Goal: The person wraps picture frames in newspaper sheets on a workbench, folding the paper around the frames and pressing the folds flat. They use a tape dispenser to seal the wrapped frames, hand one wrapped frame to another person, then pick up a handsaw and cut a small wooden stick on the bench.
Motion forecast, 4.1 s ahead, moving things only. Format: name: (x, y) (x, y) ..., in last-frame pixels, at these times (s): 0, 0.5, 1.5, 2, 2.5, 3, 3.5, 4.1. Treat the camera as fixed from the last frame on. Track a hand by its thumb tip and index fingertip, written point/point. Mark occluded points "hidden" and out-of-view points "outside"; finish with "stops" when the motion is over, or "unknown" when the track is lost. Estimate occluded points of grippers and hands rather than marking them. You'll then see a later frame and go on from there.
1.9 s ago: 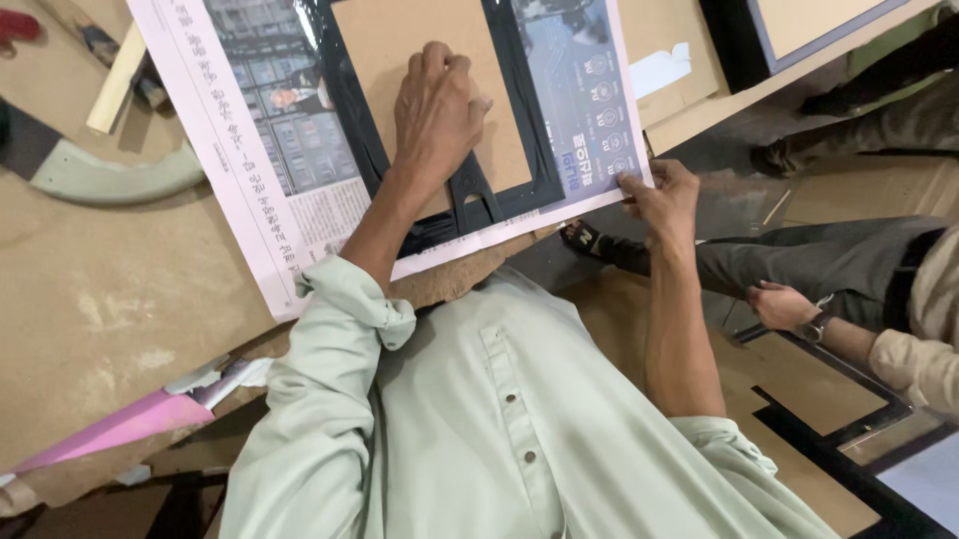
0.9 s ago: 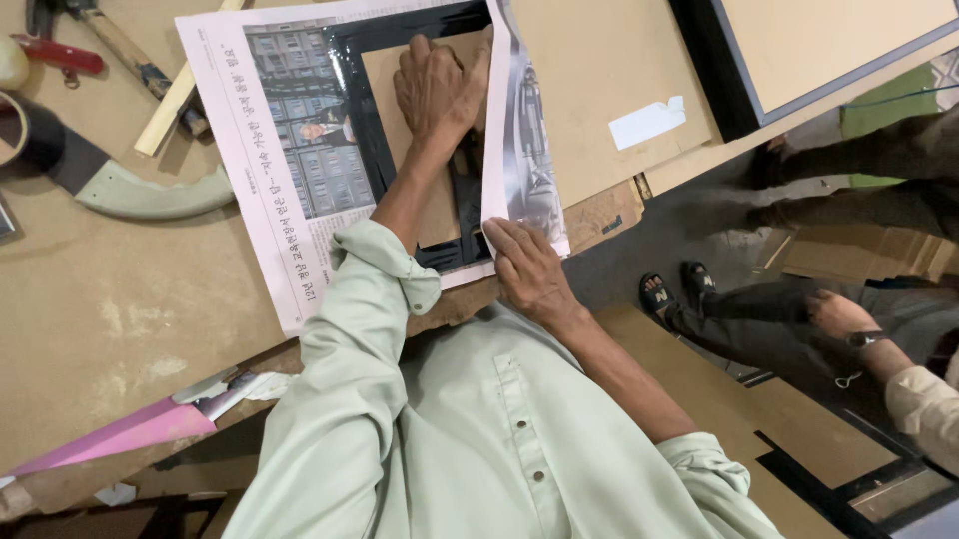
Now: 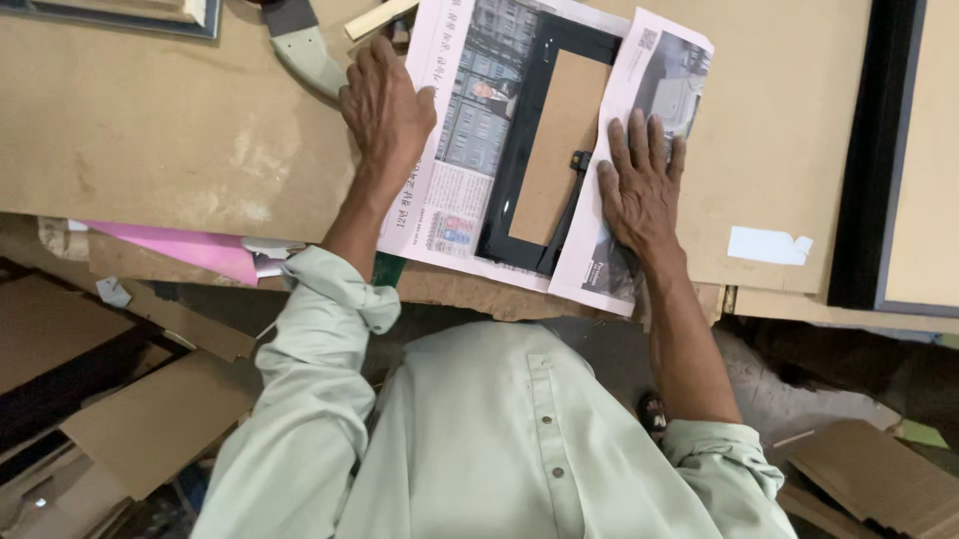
pink newspaper sheet: (487, 157) (483, 155) (571, 178) (581, 174) (578, 171) (582, 157) (584, 152) (588, 137)
left hand: (439, 91)/(395, 33) (444, 76)/(394, 16) (605, 100)/(601, 93) (587, 151)/(606, 126) (589, 179)/(567, 105) (596, 193)/(570, 123) (586, 196)/(570, 129) (563, 175)/(557, 120)
right hand: (606, 166)/(618, 122) (605, 165)/(619, 122) (597, 169)/(613, 123) (600, 181)/(608, 138) (592, 180)/(615, 138) (592, 162)/(617, 119) (634, 212)/(679, 182) (565, 207)/(570, 166)

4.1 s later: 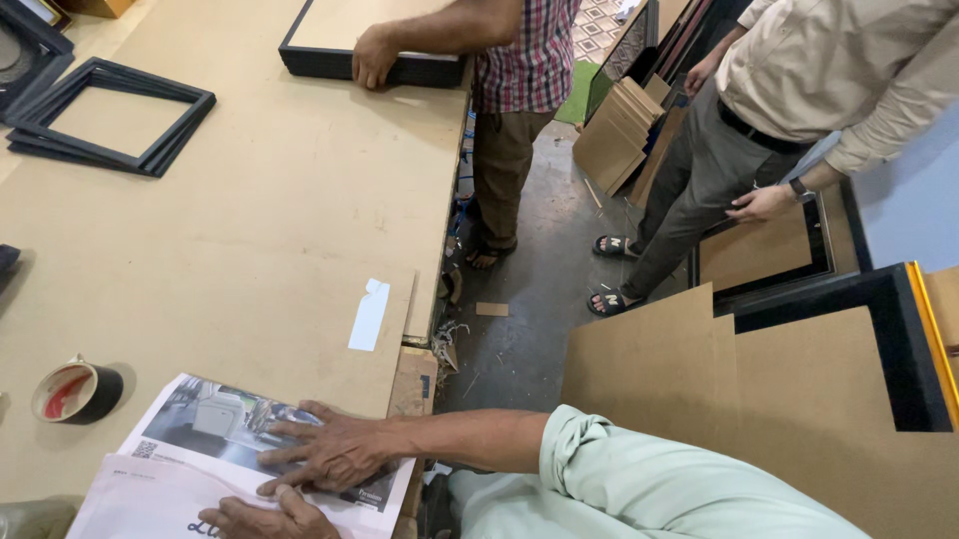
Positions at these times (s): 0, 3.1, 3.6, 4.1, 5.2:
pink newspaper sheet: (247, 472) hidden hidden (247, 479) (255, 511)
right hand: (313, 492)/(271, 490) (261, 163)/(233, 105) (241, 217)/(208, 128) (306, 232)/(269, 181) (332, 247)/(328, 184)

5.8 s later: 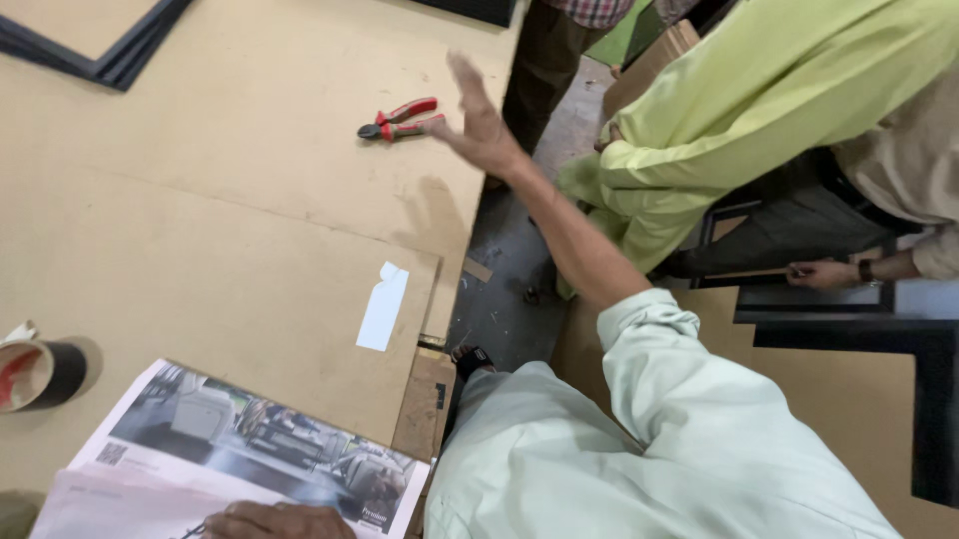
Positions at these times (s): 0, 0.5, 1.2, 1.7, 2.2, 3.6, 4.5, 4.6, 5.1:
pink newspaper sheet: (240, 472) (238, 475) (237, 478) (239, 509) (232, 504) (235, 489) (248, 487) (249, 481) (257, 474)
black tape dispenser: hidden hidden hidden (338, 142) (350, 186) (236, 299) stops

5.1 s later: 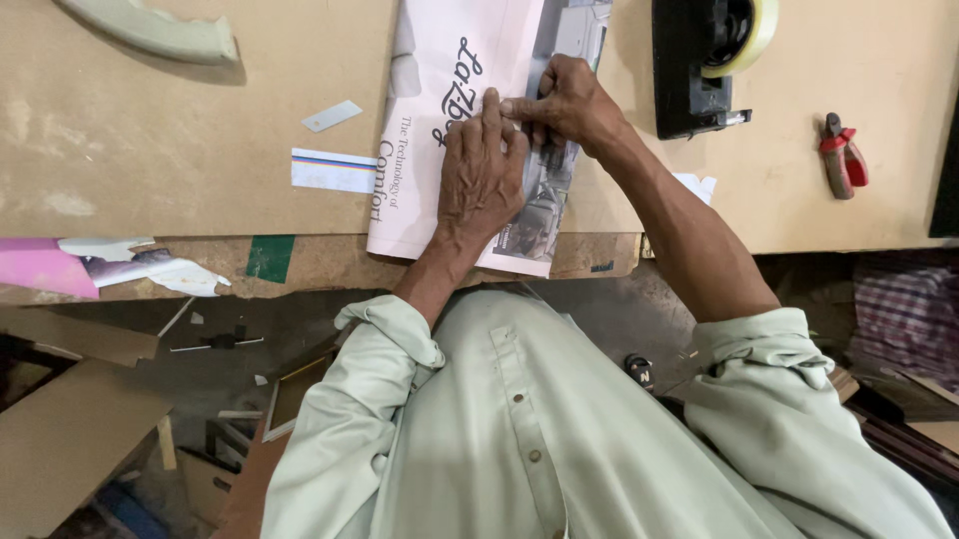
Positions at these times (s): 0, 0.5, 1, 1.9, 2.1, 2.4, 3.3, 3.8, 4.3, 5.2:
pink newspaper sheet: (482, 112) (489, 110) (467, 102) (483, 99) (484, 99) (487, 104) (470, 103) (467, 104) (486, 131) (479, 124)
left hand: (505, 154)/(505, 127) (547, 138)/(503, 65) (519, 60)/outside (532, 53)/(503, 0) (534, 64)/(504, 10) (537, 71)/outside (527, 60)/outside (524, 66)/outside (516, 125)/(439, 76) (464, 209)/(452, 201)
right hand: (511, 102)/(545, 95) (801, 88)/(822, 75) (732, 95)/(730, 110) (569, 6)/outside outside outside (716, 85)/(716, 101) (716, 138)/(714, 156) (636, 211)/(642, 189) (499, 194)/(519, 113)

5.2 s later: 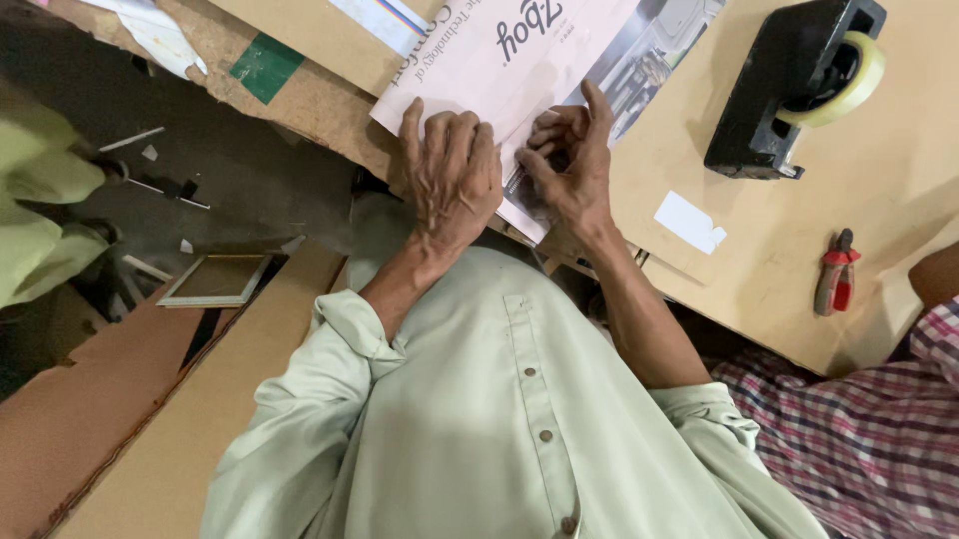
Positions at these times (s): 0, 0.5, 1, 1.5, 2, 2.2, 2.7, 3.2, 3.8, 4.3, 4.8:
left hand: (491, 144)/(484, 127) (495, 159)/(495, 148) (501, 180)/(498, 139) (518, 180)/(504, 112) (511, 180)/(495, 109) (505, 179)/(477, 90) (502, 157)/(489, 120) (504, 156)/(497, 146) (497, 162)/(502, 140) (496, 157)/(503, 117) (479, 24)/outside
right hand: (528, 154)/(589, 80) (514, 140)/(595, 77) (548, 134)/(570, 114) (519, 129)/(557, 131) (530, 143)/(567, 146) (542, 145)/(570, 146) (518, 135)/(538, 121) (561, 99)/(570, 88) (505, 123)/(530, 104) (526, 42)/(534, 75) (616, 134)/(652, 118)

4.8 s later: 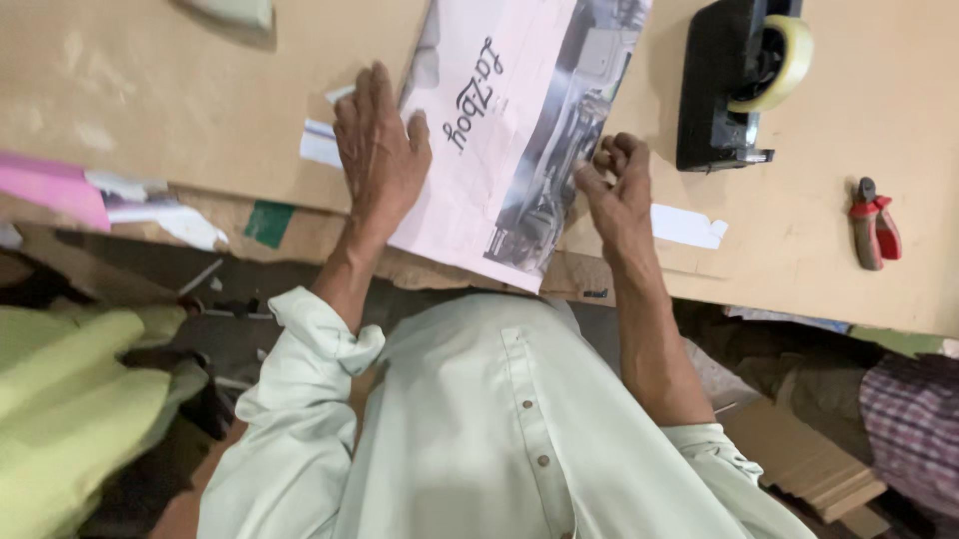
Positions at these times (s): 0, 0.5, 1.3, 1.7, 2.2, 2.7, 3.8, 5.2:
pink newspaper sheet: (509, 127) (517, 145) (514, 144) (523, 137) (515, 138) (514, 151) (510, 165) (502, 161)
left hand: (425, 120)/(383, 62) (494, 120)/(502, 73) (536, 59)/(538, 44) (536, 59)/(543, 54) (533, 48)/(542, 32) (468, 15)/(456, 3) (470, 19)/(487, 14) (540, 70)/(541, 13)
right hand: (582, 164)/(615, 136) (579, 147)/(598, 104) (554, 75)/(561, 39) (559, 63)/(567, 55) (556, 59)/(567, 42) (628, 80)/(636, 68) (639, 90)/(620, 49) (773, 186)/(763, 198)

